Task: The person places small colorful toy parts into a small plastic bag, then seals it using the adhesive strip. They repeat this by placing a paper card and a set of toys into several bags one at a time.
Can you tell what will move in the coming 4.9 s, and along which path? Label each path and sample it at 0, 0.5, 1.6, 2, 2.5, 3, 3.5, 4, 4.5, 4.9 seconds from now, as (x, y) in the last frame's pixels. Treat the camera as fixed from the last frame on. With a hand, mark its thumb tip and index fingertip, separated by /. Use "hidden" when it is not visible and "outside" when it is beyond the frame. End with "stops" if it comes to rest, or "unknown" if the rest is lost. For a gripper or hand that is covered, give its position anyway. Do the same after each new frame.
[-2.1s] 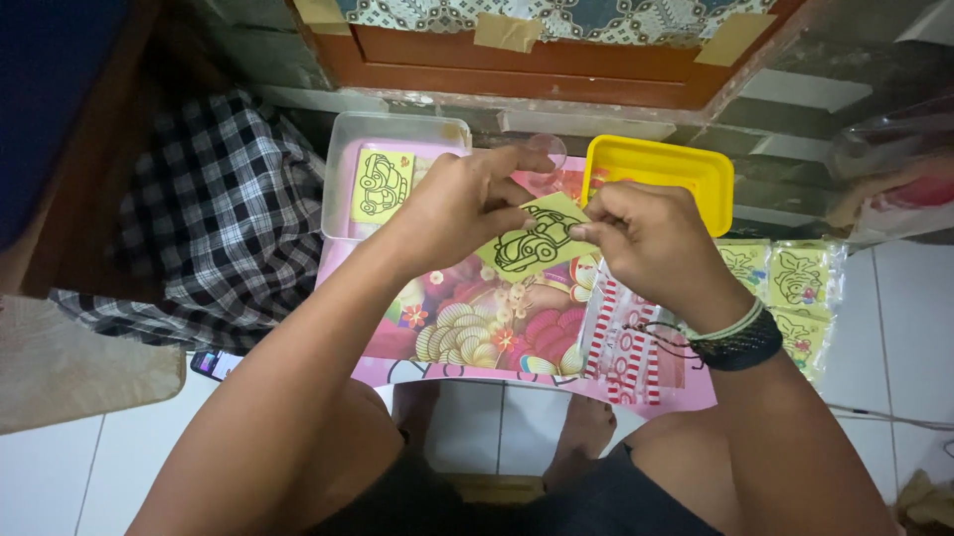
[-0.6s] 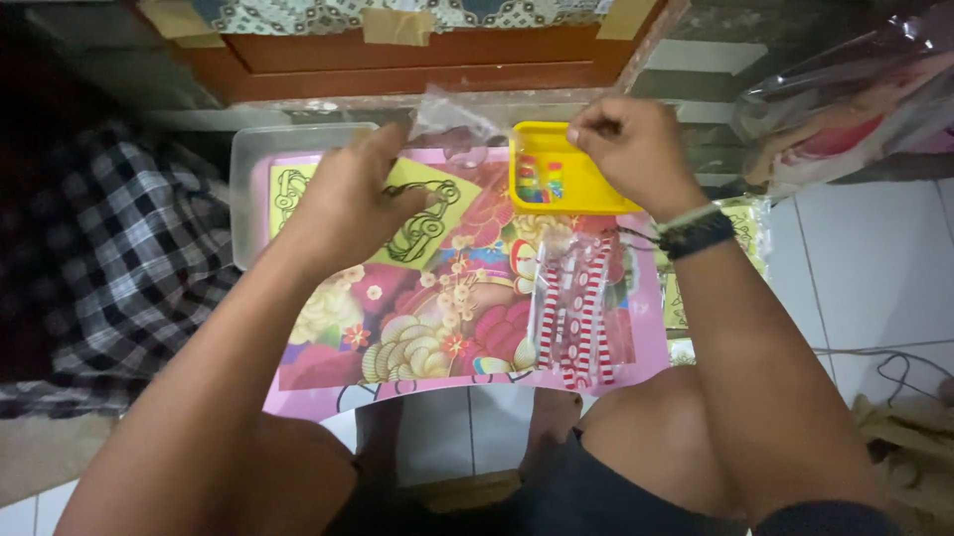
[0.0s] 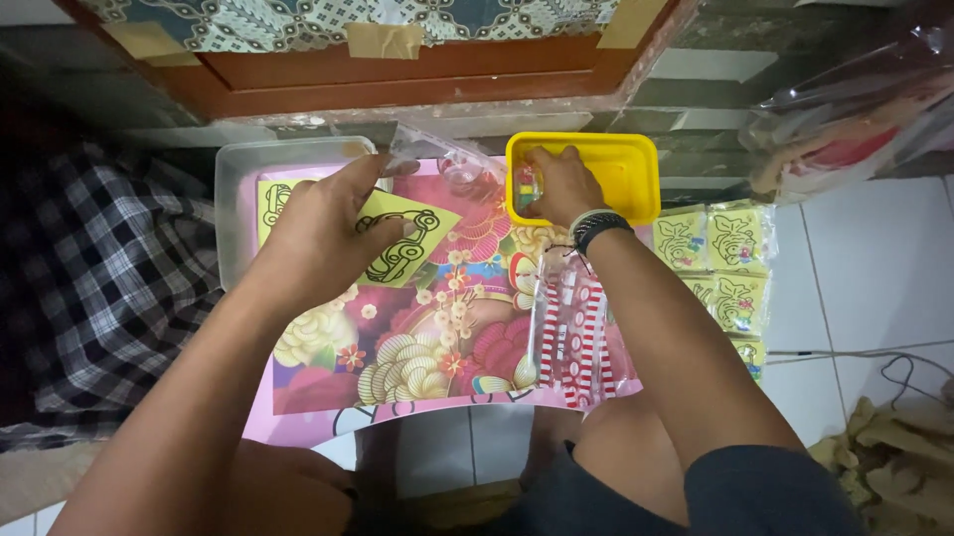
clear plastic bag with yellow car card: (402, 235) (390, 234) (312, 188) (290, 180) (312, 188) (383, 231) (430, 255) (456, 290) stops
strip of colorful toy parts: (526, 179) (562, 172) (583, 161) (593, 139) (586, 125) (557, 141) (509, 197) (513, 199) (512, 189) (502, 204)
left hand: (398, 242)/(390, 186) (386, 244)/(384, 177) (300, 186)/(275, 136) (288, 172)/(245, 138) (302, 183)/(274, 124) (362, 228)/(353, 170) (423, 259)/(428, 162) (446, 267)/(471, 197) (453, 256)/(469, 206) (442, 262)/(451, 217)
right hand: (524, 215)/(528, 158) (584, 172)/(573, 160) (590, 166)/(581, 150) (598, 151)/(599, 135) (602, 133)/(611, 100) (567, 152)/(580, 132) (515, 189)/(515, 188) (513, 190)/(515, 180) (517, 178)/(517, 172) (507, 193)/(506, 184)

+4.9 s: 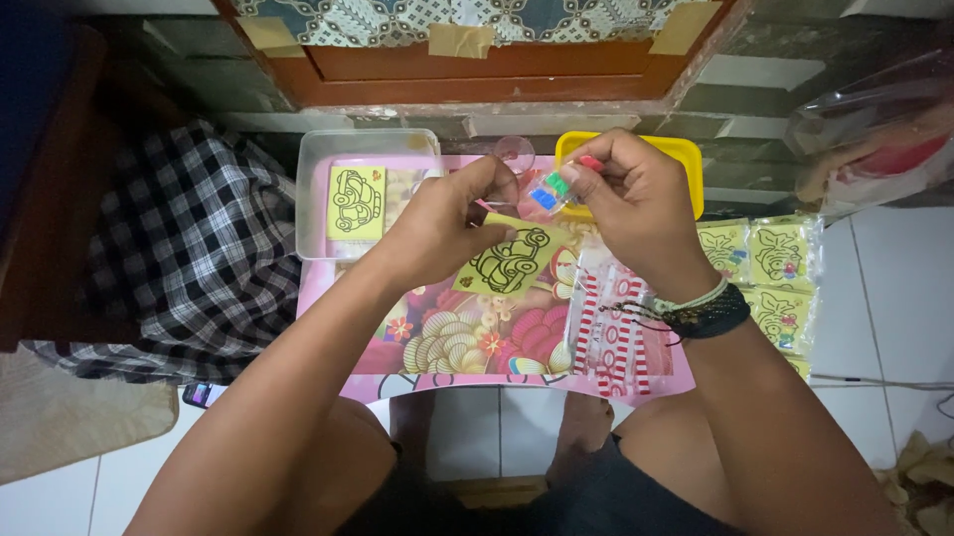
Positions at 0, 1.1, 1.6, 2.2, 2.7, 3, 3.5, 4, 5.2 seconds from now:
strip of colorful toy parts: (563, 182) (564, 181) (578, 175) (587, 163) (551, 196) (550, 202) (546, 191) (544, 217) hidden
left hand: (503, 234)/(515, 192) (501, 234)/(514, 195) (506, 233)/(513, 199) (500, 223)/(506, 214) (501, 222)/(508, 216) (498, 219)/(507, 211) (505, 223)/(515, 214) (504, 229)/(517, 221) (513, 209)/(526, 202)
right hand: (569, 171)/(569, 163) (574, 168)/(571, 159) (580, 163)/(580, 151) (581, 165)/(583, 154) (554, 191)/(549, 182) (556, 194)/(551, 191) (560, 174)/(563, 166) (556, 217)/(546, 205) (552, 207)/(536, 207)

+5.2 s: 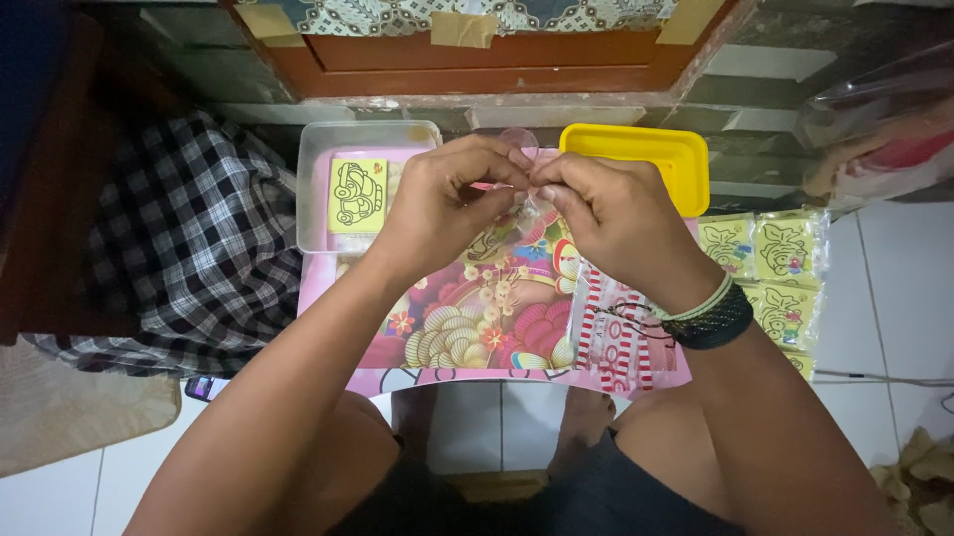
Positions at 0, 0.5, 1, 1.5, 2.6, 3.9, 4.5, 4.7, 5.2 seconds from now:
clear plastic bag with yellow car card: (502, 232) (512, 182) (492, 182) (499, 173) (481, 130) (425, 131) (416, 143) (465, 162) (510, 175)
strip of colorful toy parts: hidden (509, 233) (466, 230) (475, 230) hidden (414, 175) (423, 186) (469, 206) (509, 223)
left hand: (515, 197)/(528, 190) (500, 220)/(493, 113) (462, 211)/(469, 182) (476, 218)/(465, 131) (478, 192)/(448, 64) (402, 120)/(366, 131) (396, 118)/(391, 107) (443, 140)/(430, 140) (485, 159)/(477, 107)
right hand: (555, 195)/(539, 195) (571, 175)/(569, 168) (552, 185)/(552, 166) (545, 170)/(541, 160) (541, 148)/(567, 100) (524, 181)/(526, 175) (526, 150)/(527, 108) (530, 130)/(524, 104) (582, 125)/(577, 141)

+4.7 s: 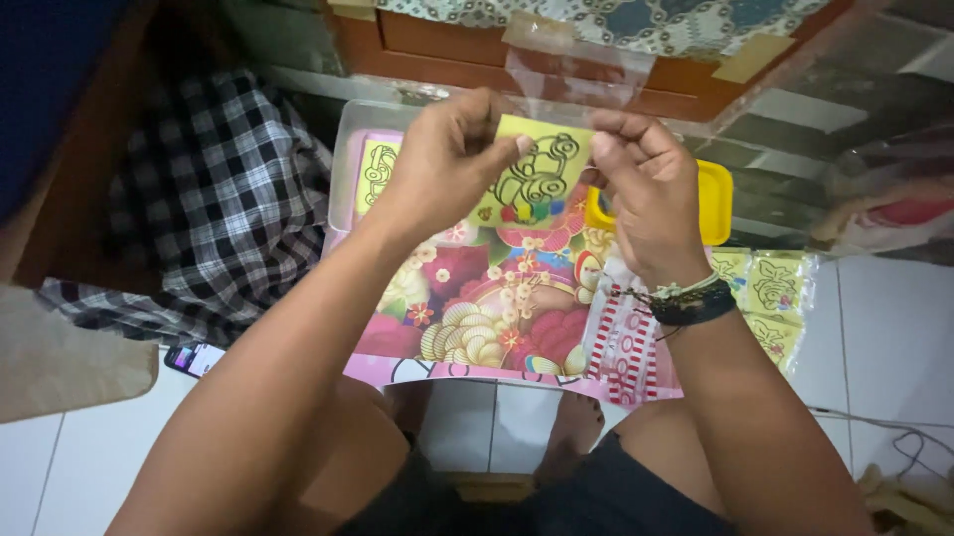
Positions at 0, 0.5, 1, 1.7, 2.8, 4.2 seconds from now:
clear plastic bag with yellow car card: (537, 168) (584, 187) (595, 193) (585, 196) (588, 210) (812, 359)
strip of colorful toy parts: (532, 211) (575, 232) (590, 242) (576, 223) (592, 248) (810, 388)
left hand: (522, 144)/(511, 143) (565, 168)/(572, 118) (573, 185)/(612, 187) (574, 182)/(601, 144) (561, 170)/(562, 157) (400, 115)/(401, 133)
right hand: (603, 147)/(598, 121) (658, 149)/(650, 163) (670, 152)/(655, 160) (627, 188)/(639, 152) (639, 184)/(646, 178) (845, 360)/(853, 361)

